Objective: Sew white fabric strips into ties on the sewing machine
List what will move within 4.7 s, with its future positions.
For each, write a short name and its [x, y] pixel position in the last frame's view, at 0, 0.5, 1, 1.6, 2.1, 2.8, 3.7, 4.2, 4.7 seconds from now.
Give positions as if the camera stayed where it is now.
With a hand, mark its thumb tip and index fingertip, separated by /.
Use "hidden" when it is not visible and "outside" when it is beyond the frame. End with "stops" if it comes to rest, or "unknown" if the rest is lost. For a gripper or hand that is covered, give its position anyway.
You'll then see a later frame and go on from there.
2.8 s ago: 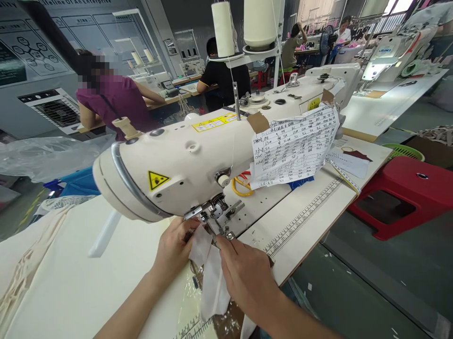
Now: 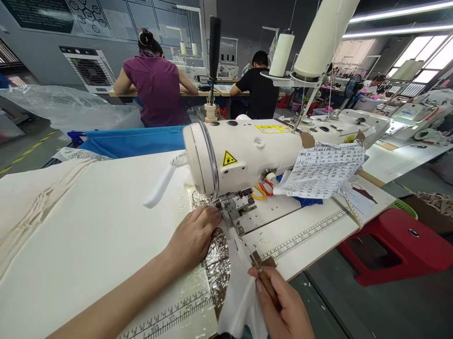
white fabric piece: [241, 290] [236, 280] [230, 274] [218, 266] [219, 255] [215, 248] [215, 246] [215, 248] [232, 278]
wooden-handled awl: [261, 274] [252, 260] [246, 251] [233, 253] [237, 247] [228, 230] [227, 227] [227, 227] [259, 287]
left hand: [209, 225]/[223, 219] [209, 228]/[223, 220] [213, 231]/[222, 224] [213, 225]/[222, 216] [215, 211]/[215, 215] [214, 211]/[216, 215] [207, 213]/[211, 214] [210, 214]/[219, 217] [215, 230]/[225, 223]
right hand: [257, 278]/[248, 274] [252, 264]/[241, 266] [248, 258]/[239, 256] [235, 261]/[221, 250] [237, 261]/[230, 245] [235, 242]/[228, 230] [234, 241]/[228, 227] [235, 242]/[230, 227] [264, 299]/[252, 284]

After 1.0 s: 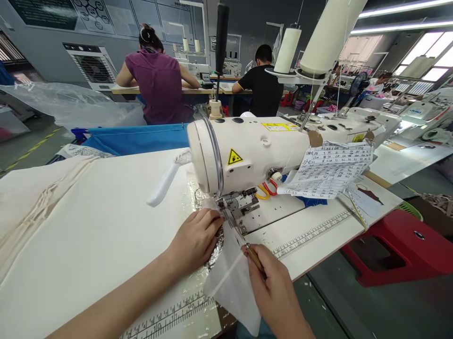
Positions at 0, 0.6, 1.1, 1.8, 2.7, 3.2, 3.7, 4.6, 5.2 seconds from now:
white fabric piece: [232, 273] [221, 266] [222, 254] [218, 247] [217, 244] [218, 247] [234, 277] [239, 275] [236, 265]
wooden-handled awl: [248, 250] [236, 253] [240, 246] [231, 229] [230, 226] [230, 225] [262, 287] [255, 269] [245, 264]
left hand: [215, 229]/[224, 222] [215, 224]/[224, 215] [217, 209]/[217, 214] [217, 210]/[218, 214] [210, 212]/[213, 212] [213, 213]/[221, 216] [217, 228]/[228, 222] [223, 239]/[229, 220] [226, 246]/[231, 226]
right hand: [251, 258]/[241, 255] [238, 261]/[224, 249] [240, 261]/[233, 244] [238, 241]/[231, 229] [236, 241]/[231, 226] [237, 241]/[233, 226] [267, 299]/[255, 284] [266, 282]/[250, 266] [256, 275]/[241, 257]

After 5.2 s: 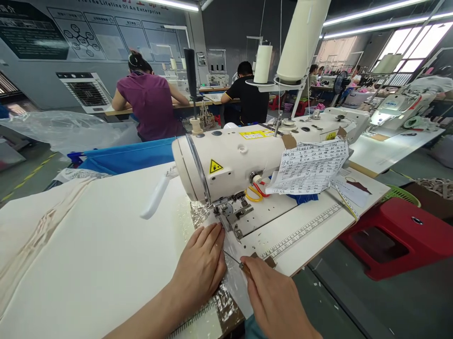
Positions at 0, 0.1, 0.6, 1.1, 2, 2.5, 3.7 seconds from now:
white fabric piece: [234, 268] [232, 267] [225, 260] [227, 259] [205, 223] [201, 217] [200, 209]
wooden-handled awl: [242, 266] [240, 265] [235, 250] [240, 262] [263, 263] [267, 261] [221, 244]
left hand: [222, 251]/[226, 231] [221, 249]/[226, 229] [212, 234]/[219, 222] [222, 247]/[225, 231] [226, 251]/[228, 232] [227, 252]/[228, 233] [216, 239]/[221, 224]
right hand: [253, 276]/[238, 260] [251, 274]/[236, 259] [245, 263]/[232, 254] [250, 272]/[235, 262] [263, 268]/[253, 263] [264, 268]/[256, 258] [229, 253]/[220, 245]

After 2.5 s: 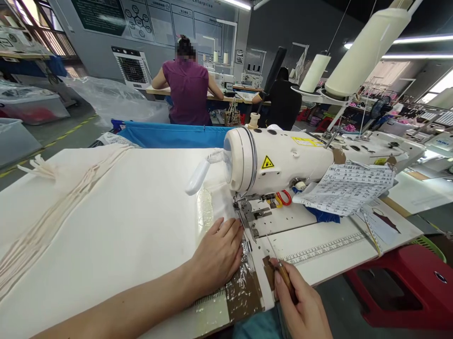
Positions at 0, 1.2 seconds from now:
wooden-handled awl: [280, 267] [239, 238]
left hand: [242, 246]/[245, 229] [232, 231]/[237, 219]
right hand: [277, 273]/[268, 261] [246, 248]/[237, 238]

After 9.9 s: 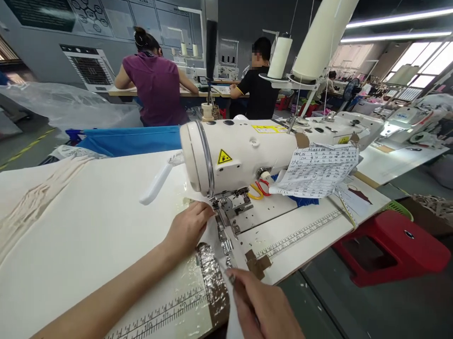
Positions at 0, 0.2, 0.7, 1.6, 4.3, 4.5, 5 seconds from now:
white fabric piece: [225, 268] [233, 266] [225, 259] [224, 258] [237, 293] [235, 291] [227, 281]
wooden-handled awl: hidden [238, 245] [228, 234] [226, 230] [259, 278] [254, 269] [244, 254]
left hand: [209, 214]/[213, 215] [211, 214]/[213, 217] [212, 214]/[213, 218] [213, 213]/[211, 217] [206, 225]/[221, 223] [206, 222]/[219, 216] [207, 225]/[219, 217]

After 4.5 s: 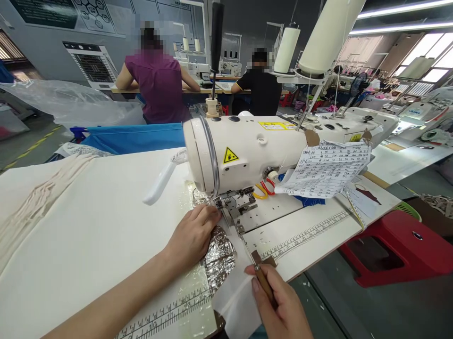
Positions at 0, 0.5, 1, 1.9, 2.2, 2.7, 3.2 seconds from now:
white fabric piece: [239, 292] [231, 282] [228, 273] [209, 285] [221, 254] [217, 243] [216, 243]
wooden-handled awl: [258, 270] [248, 255] [244, 245] [208, 284] [238, 242] [230, 229] [229, 228]
left hand: [209, 222]/[222, 216] [210, 224]/[223, 216] [212, 228]/[223, 219] [215, 213]/[218, 216] stops
right hand: [253, 276]/[244, 271] [245, 258]/[234, 257] [243, 252]/[235, 255] [218, 292]/[200, 276] [242, 249]/[236, 234] [236, 239]/[229, 228] [237, 237]/[229, 229]

